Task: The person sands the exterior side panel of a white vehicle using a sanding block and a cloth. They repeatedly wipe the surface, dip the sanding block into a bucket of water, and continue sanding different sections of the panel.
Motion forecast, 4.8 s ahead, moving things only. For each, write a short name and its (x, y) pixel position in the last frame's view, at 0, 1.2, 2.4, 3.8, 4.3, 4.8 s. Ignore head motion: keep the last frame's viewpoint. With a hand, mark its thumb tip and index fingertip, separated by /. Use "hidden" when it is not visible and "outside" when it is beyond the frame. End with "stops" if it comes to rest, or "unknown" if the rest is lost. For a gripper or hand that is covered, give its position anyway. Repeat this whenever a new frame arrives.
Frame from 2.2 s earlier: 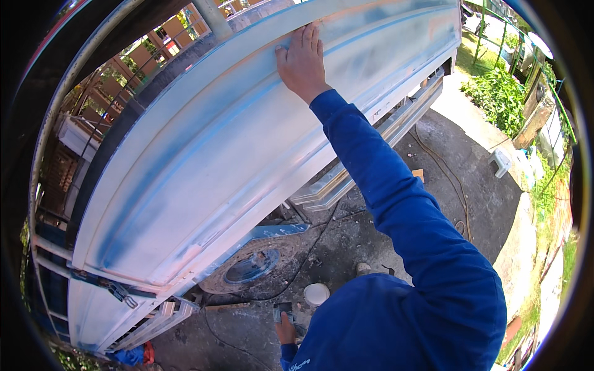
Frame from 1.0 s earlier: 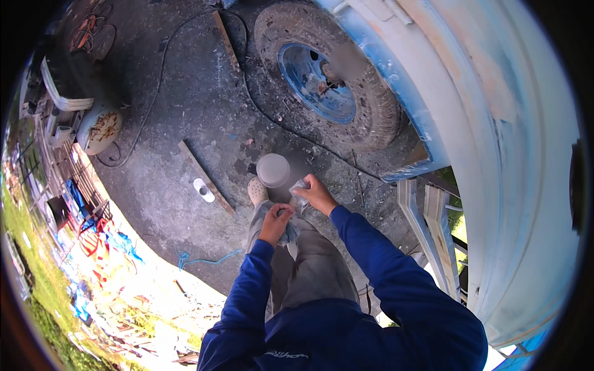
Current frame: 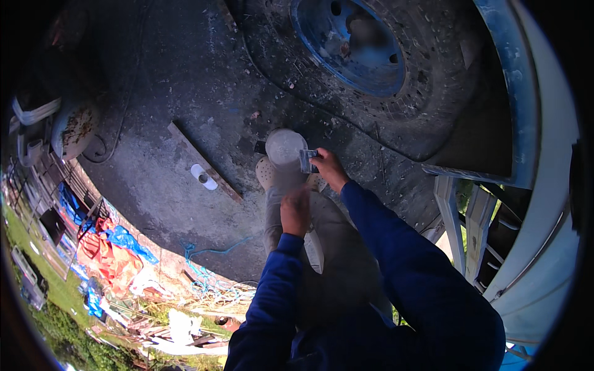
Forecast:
blue-grey cloth: hidden (441, 304) hidden (387, 271) (391, 288) (416, 305)
small worn dark sanding block: (309, 161) (471, 282) hidden hidden hidden hidden
left hand: (308, 193)/(306, 187) (462, 288)/(461, 286) (321, 248)/(317, 246) (407, 254)/(405, 246) (412, 270)/(413, 261) (437, 291)/(439, 283)
right hand: (308, 159)/(307, 156) (475, 288)/(474, 275) unknown

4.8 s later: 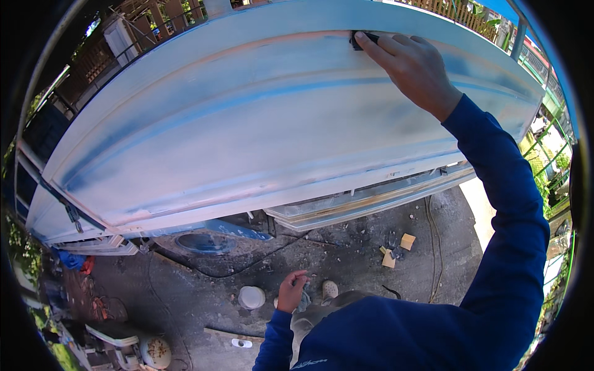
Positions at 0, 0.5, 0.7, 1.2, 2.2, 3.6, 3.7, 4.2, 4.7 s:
blue-grey cloth: (303, 299) (332, 266) (332, 265) (325, 261) (316, 264) (371, 286) (387, 282) hidden hidden
small worn dark sanding block: (363, 41) (326, 235) (336, 230) (323, 225) (331, 232) (249, 145) (233, 106) (290, 50) (299, 48)
left hand: (302, 278)/(304, 272) (319, 238)/(320, 228) (323, 230)/(326, 225) (319, 233)/(320, 231) (323, 232)/(326, 227) (256, 144)/(256, 134) (243, 106)/(242, 94) (269, 63)/(290, 49) (268, 57)/(304, 53)
right hand: (381, 51)/(361, 36) (335, 232)/(331, 232) (345, 226)/(339, 225) (332, 232)/(330, 223) (340, 232)/(336, 233) (367, 287)/(373, 288) (383, 283)/(389, 283) outside outside

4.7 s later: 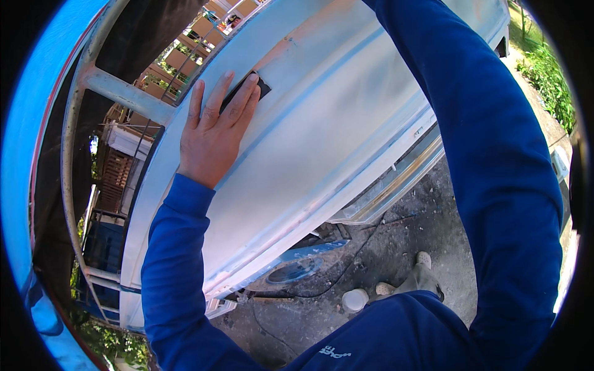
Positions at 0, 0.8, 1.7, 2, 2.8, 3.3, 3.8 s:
small worn dark sanding block: (252, 90) (273, 70) (287, 58) (293, 53) (238, 110) (270, 72) (293, 54)
left hand: (235, 114)/(258, 91) (253, 84)/(276, 60) (263, 73)/(289, 50) (281, 77)/(306, 50) (229, 127)/(245, 99) (246, 103)/(266, 79) (280, 102)/(292, 71)

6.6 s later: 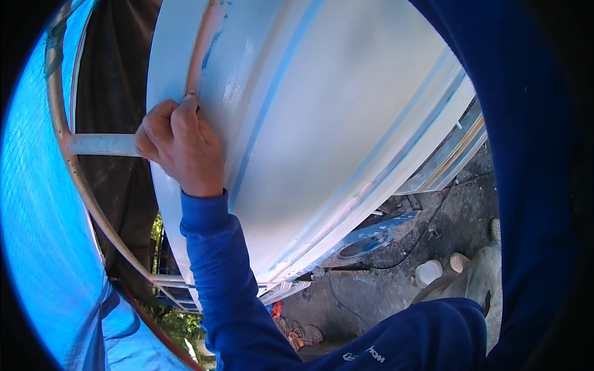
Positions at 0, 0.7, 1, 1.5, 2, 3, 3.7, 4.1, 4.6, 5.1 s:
blue-grey cloth: hidden hidden hidden hidden hidden (252, 22) (255, 9) (256, 2) (435, 235) (394, 298)
small worn dark sanding block: (191, 98) (202, 65) (202, 40) (195, 52) (212, 35) hidden hidden hidden (435, 237) (404, 305)
left hand: (194, 100)/(194, 98) (204, 56)/(195, 59) (209, 34)/(196, 40) (205, 41)/(188, 56) (212, 35)/(196, 43) (416, 309)/(413, 314) (439, 285)/(435, 290) (426, 270)/(426, 271) (420, 244)/(421, 232) (390, 300)/(392, 294)
right hand: outside outside outside outside outside outside/(228, 16) (210, 242)/(206, 244) outside/(257, 11) (430, 229)/(423, 215) (325, 23)/(248, 10)

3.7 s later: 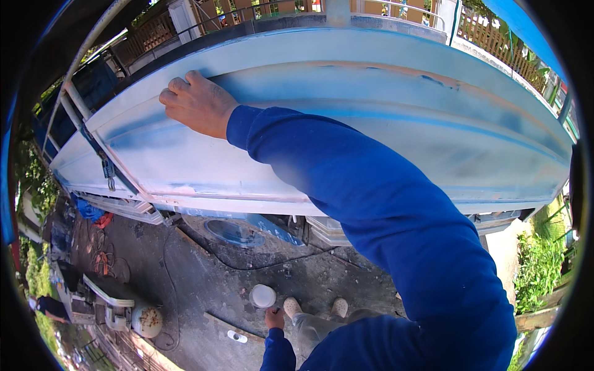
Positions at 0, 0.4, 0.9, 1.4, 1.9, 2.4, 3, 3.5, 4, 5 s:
blue-grey cloth: (446, 92) (447, 89) (347, 263) (260, 292) (263, 289) (260, 296) (228, 330) (242, 310) (338, 321) (411, 280)
small worn dark sanding block: hidden hidden (327, 266) (260, 302) (262, 295) (274, 282) (328, 294) (387, 351) (399, 317) (403, 302)
left hand: (283, 309)/(277, 311) (289, 290)/(288, 290) (329, 263)/(334, 256) (257, 292)/(260, 288) (255, 283)/(263, 281) (247, 283)/(253, 273) (227, 318)/(226, 319) (249, 304)/(248, 306) (345, 309)/(344, 311) (418, 278)/(418, 273)
right hand: (189, 111)/(183, 107) (456, 106)/(445, 92) (350, 257)/(346, 245) (443, 128)/(447, 90) (444, 123)/(444, 87) (259, 286)/(262, 278) (324, 292)/(325, 286) (394, 352)/(393, 350) (415, 316)/(414, 315) (417, 303)/(414, 307)

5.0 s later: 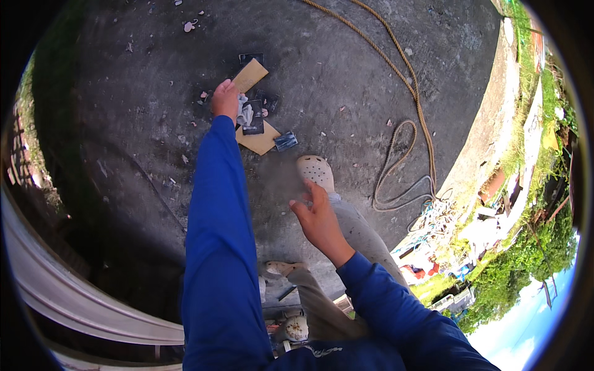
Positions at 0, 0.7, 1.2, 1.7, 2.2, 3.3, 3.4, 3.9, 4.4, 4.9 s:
blue-grey cloth: (243, 109) (294, 327) (281, 355) hidden hidden (250, 349) (244, 356) outside hidden hidden
black sandpaper with tan backing: (249, 75) (249, 311) (253, 363) (250, 315) hidden outside outside outside hidden hidden
left hand: (242, 90)/(233, 80) (280, 313)/(274, 298) (263, 350)/(269, 349) (267, 306)/(264, 304) (262, 270)/(262, 268) (245, 353)/(241, 346) (239, 360)/(234, 353) outside unknown
right hand: (294, 203)/(309, 182) (258, 287)/(256, 276) (253, 353)/(251, 345) (254, 306)/(251, 301) (261, 272)/(260, 266) (202, 364)/(209, 356) (250, 321)/(237, 311) outside unknown

